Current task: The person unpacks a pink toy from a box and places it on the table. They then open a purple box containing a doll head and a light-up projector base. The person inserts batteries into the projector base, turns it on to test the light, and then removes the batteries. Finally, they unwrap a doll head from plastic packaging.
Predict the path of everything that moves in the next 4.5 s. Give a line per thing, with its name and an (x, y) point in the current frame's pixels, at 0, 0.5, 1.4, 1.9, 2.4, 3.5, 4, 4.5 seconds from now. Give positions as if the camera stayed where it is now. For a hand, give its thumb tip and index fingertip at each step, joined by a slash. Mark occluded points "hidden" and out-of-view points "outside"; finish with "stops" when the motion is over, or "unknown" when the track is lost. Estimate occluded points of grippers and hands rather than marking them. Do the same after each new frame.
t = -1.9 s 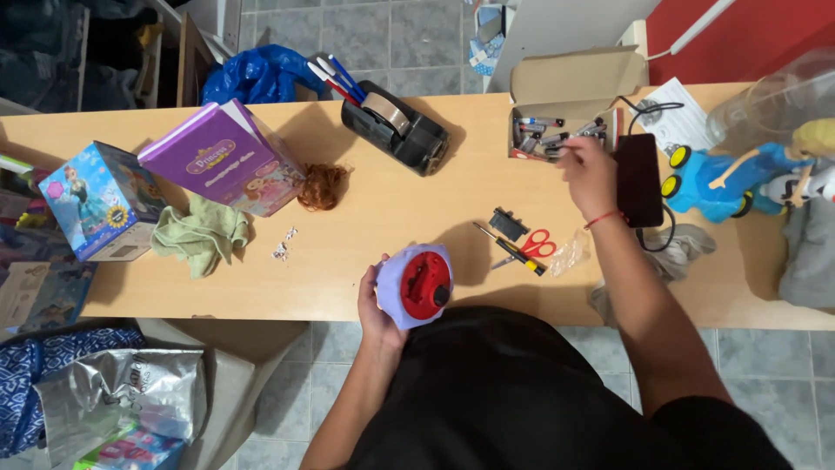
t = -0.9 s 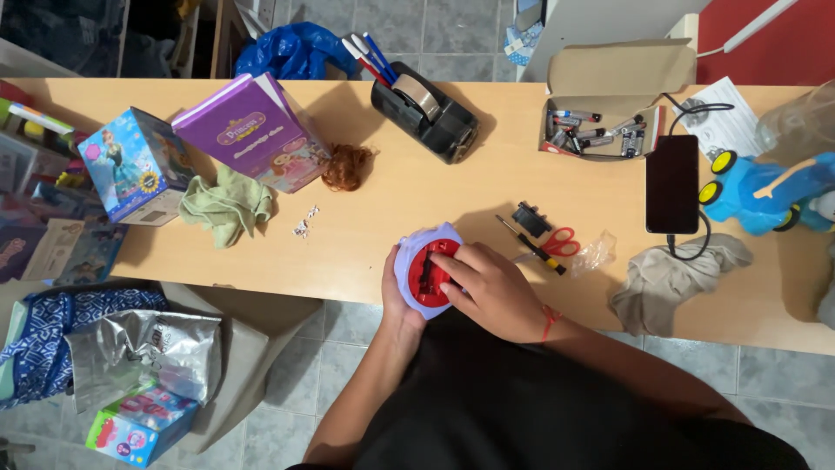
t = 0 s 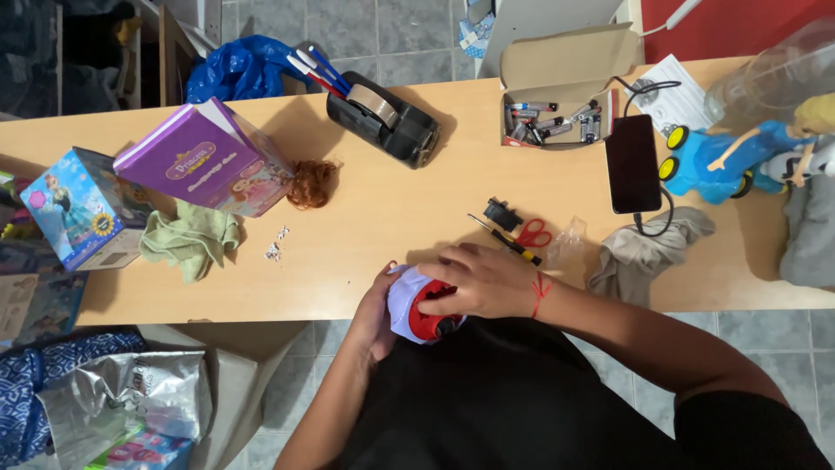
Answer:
lavender doll body with red base: (420, 304) (424, 301) (412, 284) (421, 282) (430, 288) (413, 292) (380, 269) (408, 272)
red-handled scissors: (527, 238) (527, 238) (535, 232) (451, 279) (447, 269) (553, 219) (538, 201) (538, 201)
black and red battery: hidden hidden (422, 277) (433, 275) (442, 284) hidden (537, 276) (537, 276)
left hand: (398, 271)/(397, 263) (386, 269)/(395, 259) (369, 240)/(404, 239) (373, 246)/(406, 242) (373, 249)/(403, 245) (381, 247)/(410, 248) (361, 262)/(334, 253) (401, 291)/(368, 244)
right hand: (441, 299)/(421, 305) (446, 295)/(429, 299) (537, 239)/(544, 229) (451, 290)/(452, 282) (451, 272)/(452, 268) (554, 219)/(553, 212) (587, 215)/(589, 208) (574, 252)/(584, 240)

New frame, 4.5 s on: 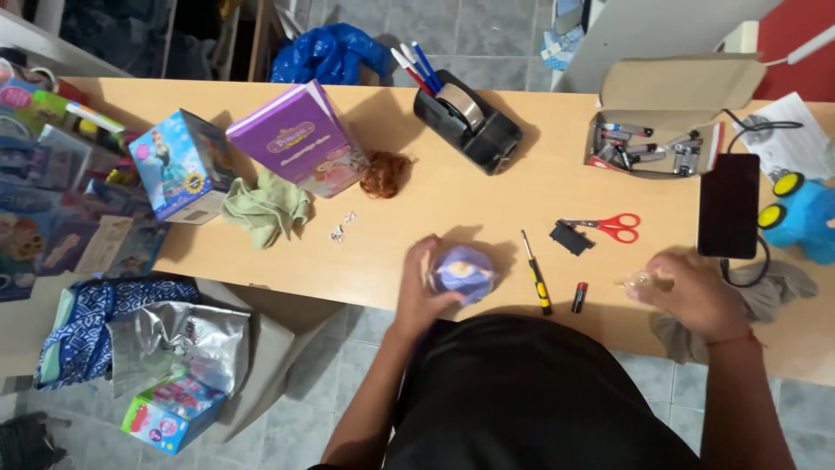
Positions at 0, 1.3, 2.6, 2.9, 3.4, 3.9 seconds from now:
small clear plastic bag: (637, 283) (522, 323) (574, 327) (586, 347) (618, 378) (578, 351)
doll head with auburn hair: (384, 174) (482, 270) (530, 281) (497, 273) (457, 261) (492, 281)
left hand: (455, 290)/(429, 239) (494, 280)/(474, 243) (519, 276)/(533, 252) (480, 257)/(498, 244) (473, 235)/(488, 244) (523, 298)/(518, 271)
right hand: (638, 284)/(650, 272) (507, 311)/(503, 309) (580, 312)/(566, 316) (551, 321)/(544, 319) (537, 325)/(544, 323) (549, 315)/(542, 295)

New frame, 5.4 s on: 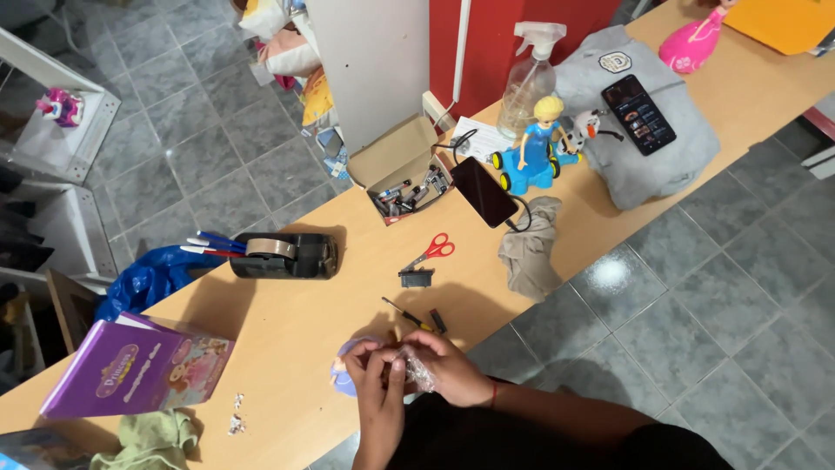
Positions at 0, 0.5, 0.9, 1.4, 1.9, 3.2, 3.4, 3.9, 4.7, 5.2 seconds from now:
small clear plastic bag: (416, 369) (375, 396) (360, 408) (306, 430) (289, 436) (304, 450) (293, 460) (300, 450) (297, 441) (302, 423)
doll head with auburn hair: (389, 359) (376, 356) (354, 368) (315, 387) (286, 394) (281, 415) (280, 418) (286, 412) stops
left hand: (397, 361)/(402, 357) (358, 379)/(365, 380) (338, 391)/(339, 400) (290, 406)/(299, 413) (272, 418)/(274, 429) (264, 455)/(274, 454) (253, 459)/(262, 456) (266, 437)/(264, 449) (272, 432)/(266, 439) (280, 431)/(269, 443)
right hand: (405, 349)/(401, 348) (385, 368)/(397, 384) (368, 382)/(367, 383) (318, 422)/(327, 418) (292, 421)/(298, 418) (304, 429)/(300, 412) (301, 440)/(299, 415) (310, 429)/(314, 429) (300, 423)/(305, 409) (313, 409)/(309, 409)

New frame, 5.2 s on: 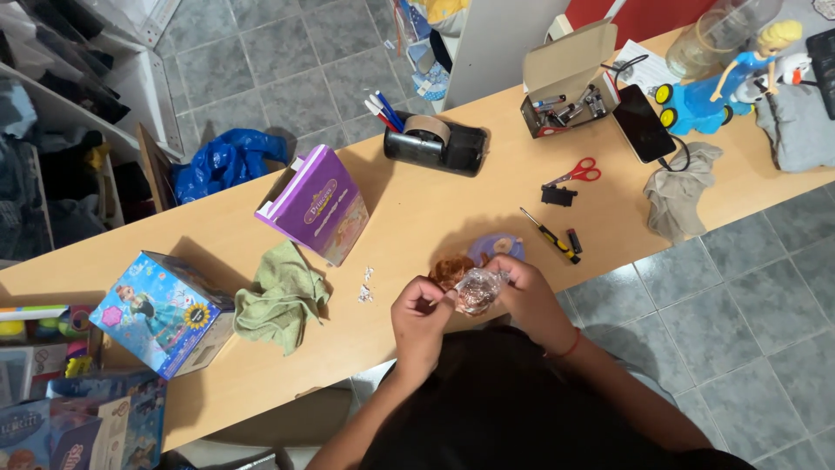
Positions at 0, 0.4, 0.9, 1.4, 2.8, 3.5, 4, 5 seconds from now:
small clear plastic bag: (476, 290) (477, 266) (452, 248) (463, 252) (444, 286) (427, 287) (446, 302) (409, 278)
doll head with auburn hair: (458, 277) (458, 260) (449, 267) (440, 275) (404, 271) stops
left hand: (453, 293)/(444, 301) (455, 277)/(460, 259) (433, 281)/(433, 257) (414, 277)/(427, 244) (432, 298)/(422, 305) (417, 302)/(411, 303) (415, 314)/(412, 308) (389, 281)/(390, 281)
right hand: (486, 280)/(482, 279) (483, 264)/(474, 259) (465, 254)/(456, 244) (468, 265)/(463, 263) (452, 295)/(465, 292) (432, 312)/(441, 306) (448, 308)/(439, 296) (418, 274)/(407, 254)

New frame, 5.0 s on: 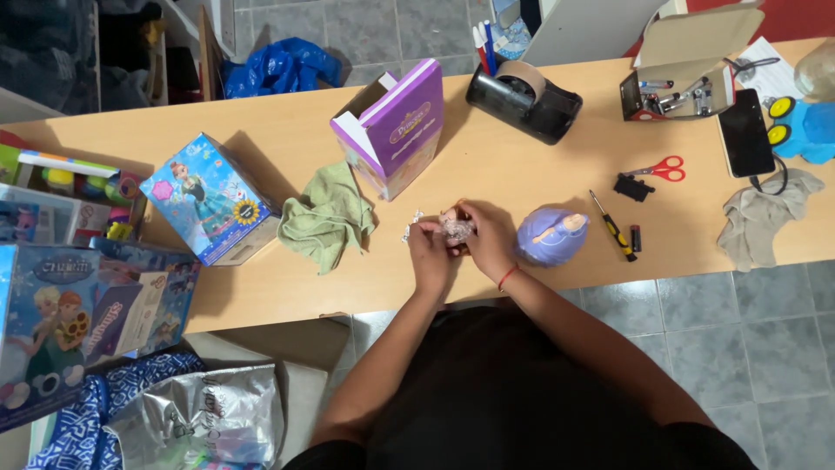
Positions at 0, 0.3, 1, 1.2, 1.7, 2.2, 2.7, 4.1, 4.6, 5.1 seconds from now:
small clear plastic bag: (455, 231) (460, 239) (468, 256) (470, 264) (469, 278) (478, 272) (481, 257) (561, 264) (666, 283) (779, 299)
doll head with auburn hair: (454, 226) (455, 229) (479, 236) (482, 239) (481, 254) (481, 258) (493, 241) (577, 245) (696, 255) (792, 258)
left hand: (435, 229)/(437, 230) (436, 226)/(436, 228) (463, 231)/(465, 230) (465, 234)/(466, 229) (463, 244)/(463, 242) (463, 244)/(467, 253) (467, 230)/(483, 238) (555, 228)/(548, 236) (657, 246)/(648, 247) (767, 252)/(748, 259)
right hand: (464, 230)/(459, 207) (464, 222)/(460, 213) (491, 243)/(484, 214) (493, 247)/(484, 214) (481, 276)/(482, 226) (497, 262)/(487, 237) (512, 247)/(508, 218) (578, 257)/(572, 216) (713, 270)/(675, 227) (798, 253)/(721, 233)

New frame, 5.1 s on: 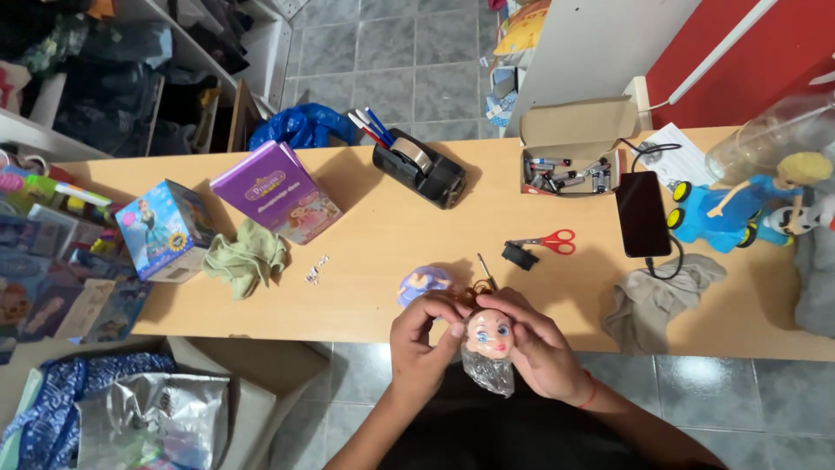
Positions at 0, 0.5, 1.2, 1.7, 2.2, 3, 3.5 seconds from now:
small clear plastic bag: (488, 368) (515, 363) (508, 373) (507, 364) (496, 368) (451, 335) (405, 326)
doll head with auburn hair: (488, 329) (515, 329) (515, 352) (499, 334) (494, 351) (467, 300) (420, 293)
left hand: (461, 321)/(459, 325) (490, 322)/(489, 323) (545, 373)/(520, 318) (503, 342)/(494, 308) (486, 341)/(485, 327) (444, 299)/(451, 292) (390, 286)/(416, 282)
right hand: (517, 327)/(479, 301) (537, 314)/(526, 315) (533, 318)/(523, 328) (516, 315)/(516, 317) (506, 320)/(507, 327) (458, 318)/(463, 293) (434, 299)/(439, 304)

